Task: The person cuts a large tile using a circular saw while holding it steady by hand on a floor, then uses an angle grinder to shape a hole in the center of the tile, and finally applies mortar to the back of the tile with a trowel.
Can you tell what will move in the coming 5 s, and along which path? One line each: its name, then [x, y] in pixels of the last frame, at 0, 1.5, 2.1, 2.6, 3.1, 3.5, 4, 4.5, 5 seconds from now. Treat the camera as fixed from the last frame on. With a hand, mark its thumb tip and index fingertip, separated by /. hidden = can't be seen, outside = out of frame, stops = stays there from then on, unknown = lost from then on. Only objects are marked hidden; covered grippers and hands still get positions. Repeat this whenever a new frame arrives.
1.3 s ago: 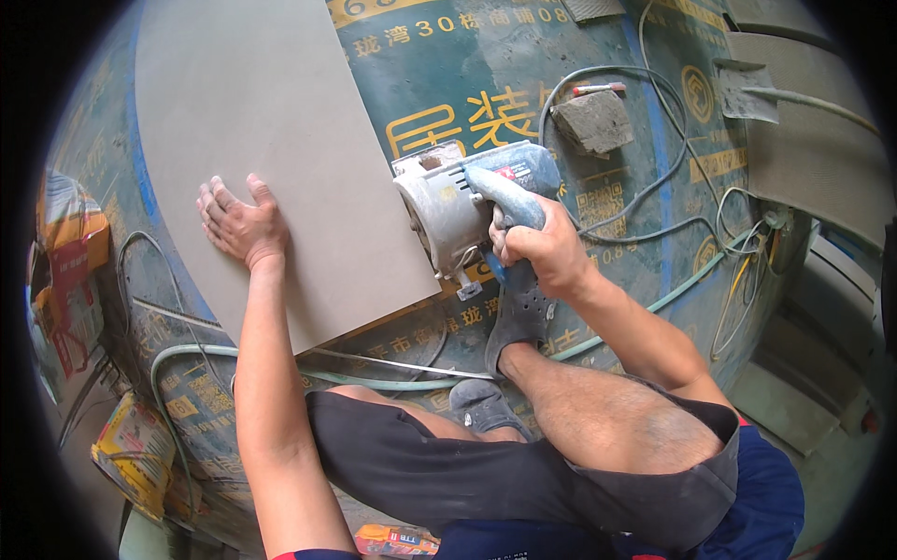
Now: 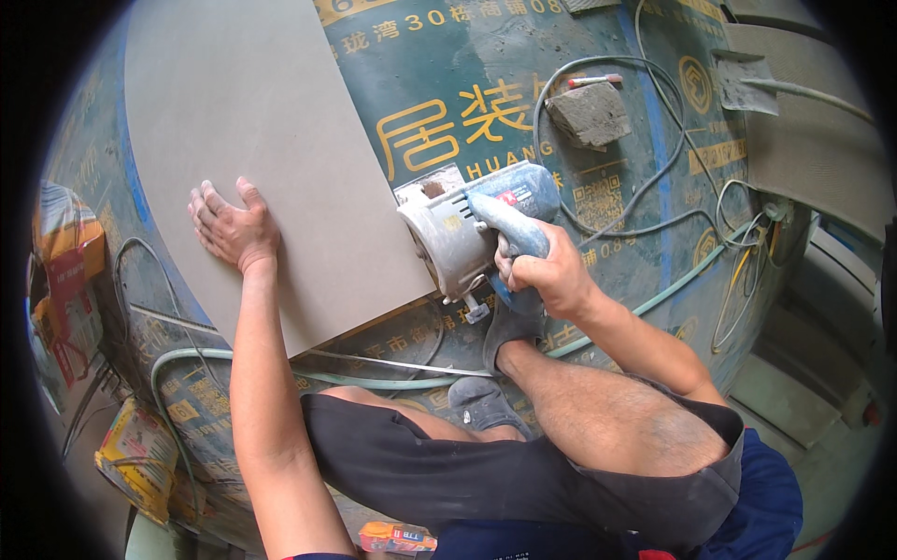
blue and silver circular saw: [476, 228] [482, 245] [486, 248] [487, 252] [493, 259] [581, 174] [611, 116] [609, 118] [605, 109]
right hand: [515, 271]/[505, 254] [522, 289]/[510, 275] [519, 288]/[513, 280] [520, 291]/[512, 285] [528, 297]/[520, 290] [631, 232]/[613, 201] [656, 154]/[640, 138] [650, 155]/[658, 122] [442, 253]/[445, 238]

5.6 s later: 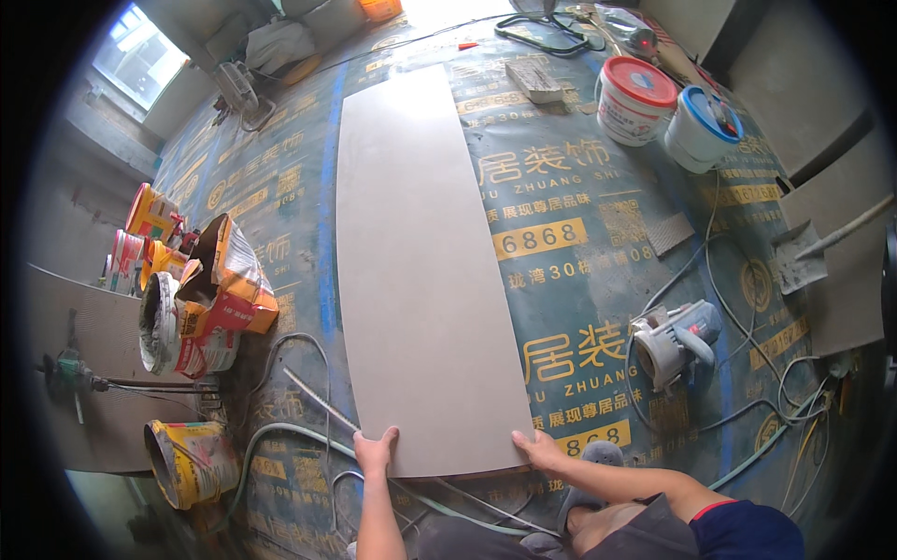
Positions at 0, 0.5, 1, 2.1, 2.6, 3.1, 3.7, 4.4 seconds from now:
large grey rectangular tile: [418, 252] [422, 249] [355, 121] hidden hidden hidden outside [206, 13]
left hand: [395, 430]/[365, 431] [386, 449]/[370, 453] [272, 410]/[275, 420] unknown
right hand: [512, 432]/[515, 435] [557, 443]/[557, 449] [628, 301]/[613, 348] unknown

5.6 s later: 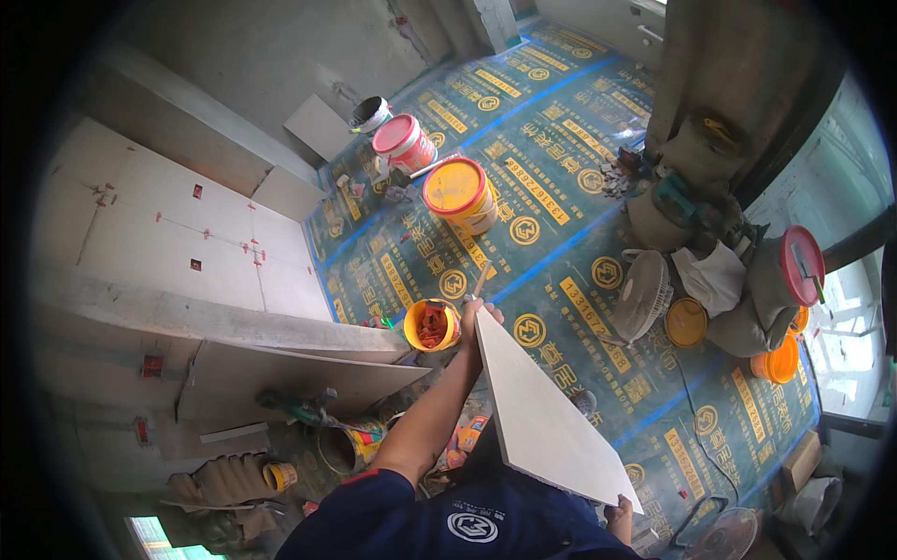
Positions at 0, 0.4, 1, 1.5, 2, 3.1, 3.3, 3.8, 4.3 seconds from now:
large grey rectangular tile: [544, 423] [512, 349] [375, 278] [384, 176] [375, 141] [382, 122] [384, 122] [382, 112] [373, 80]
left hand: [476, 298]/[487, 306] [440, 239]/[451, 243] [277, 242]/[285, 241] [246, 290]/[254, 279] [260, 268]/[267, 258] [255, 179]/[262, 186] [271, 175]/[276, 183] [266, 157]/[269, 165] [248, 147]/[248, 155]
right hand: [618, 496]/[610, 490] [644, 468]/[642, 465] [631, 278]/[628, 276] [494, 120]/[497, 127] [430, 99]/[433, 105] [451, 124]/[456, 131] [443, 119]/[447, 126] [449, 116]/[453, 122] [426, 81]/[428, 87]

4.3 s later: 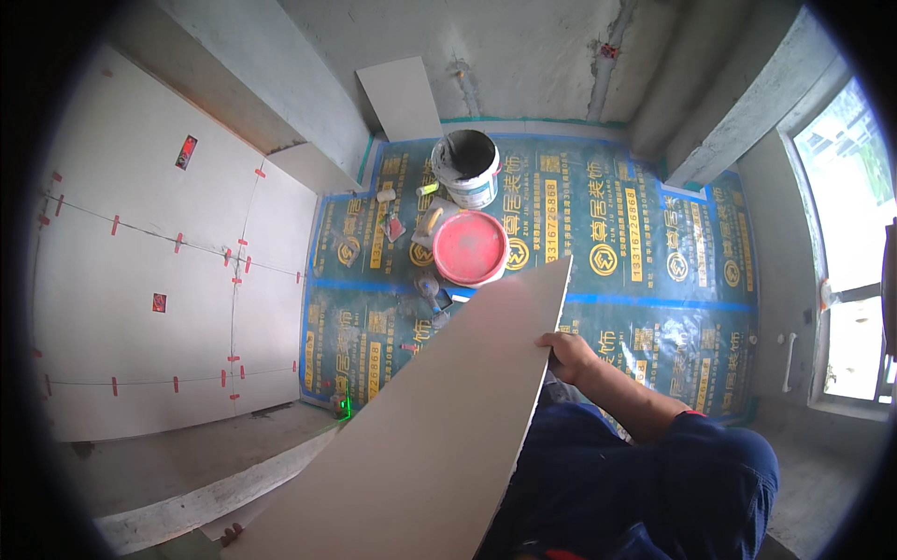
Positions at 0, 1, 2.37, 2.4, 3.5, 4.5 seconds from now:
large grey rectangular tile: [442, 413] [440, 351] [472, 397] stops
teal cordless angle grinder: hidden hidden [611, 487] [611, 487] [643, 541] [575, 477]
left hand: [234, 522]/[225, 489] [343, 519]/[331, 504] [604, 466]/[605, 466] [615, 461]/[616, 458] [645, 526]/[646, 522] [594, 456]/[587, 454]
right hand: [536, 338]/[530, 339] [505, 326]/[502, 326] [536, 449]/[544, 449] [537, 450]/[546, 448] [567, 435]/[570, 421] [601, 447]/[584, 443]

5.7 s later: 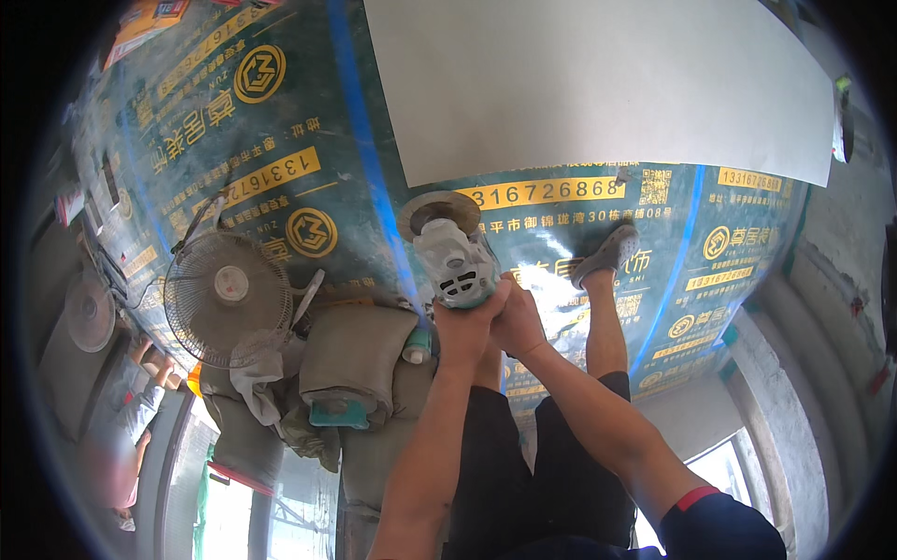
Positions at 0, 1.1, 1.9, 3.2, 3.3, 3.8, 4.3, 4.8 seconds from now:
teal cordless angle grinder: [465, 273] [452, 263] [495, 251] [653, 219] [666, 218] [718, 210] [744, 202] [763, 199]
left hand: [506, 287]/[482, 267] [487, 273]/[465, 256] [535, 261]/[511, 245] [679, 234]/[660, 212] [691, 233]/[672, 210] [741, 229]/[727, 208] [760, 225]/[748, 203] [777, 220]/[765, 193]
right hand: [479, 307]/[488, 280] [461, 297]/[476, 271] [487, 286]/[506, 265] [630, 247]/[639, 236] [644, 244]/[651, 232] [691, 233]/[691, 224] [725, 222]/[723, 214] [745, 215]/[742, 206]

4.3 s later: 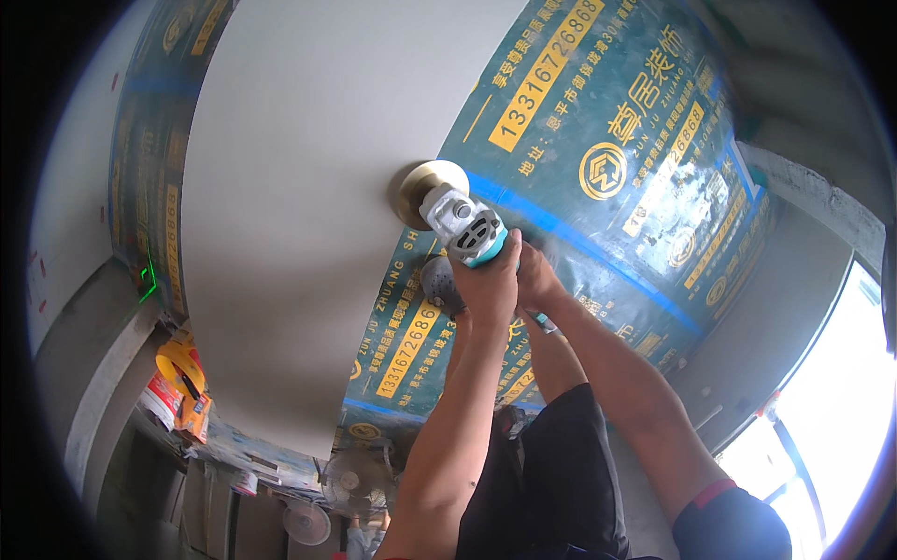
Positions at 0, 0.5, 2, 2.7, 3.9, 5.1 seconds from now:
teal cordless angle grinder: [474, 235] [508, 163] [648, 94] [604, 69] [432, 349] [355, 465]
left hand: [516, 232]/[482, 224] [557, 151]/[506, 147] [710, 234]/[620, 167] [669, 219]/[581, 118] [394, 490]/[386, 416] [336, 523]/[330, 488]
right hand: [489, 272]/[493, 247] [520, 205]/[522, 178] [643, 77]/[619, 98] [616, 50]/[579, 66] [463, 265]/[434, 297] [368, 420]/[358, 433]

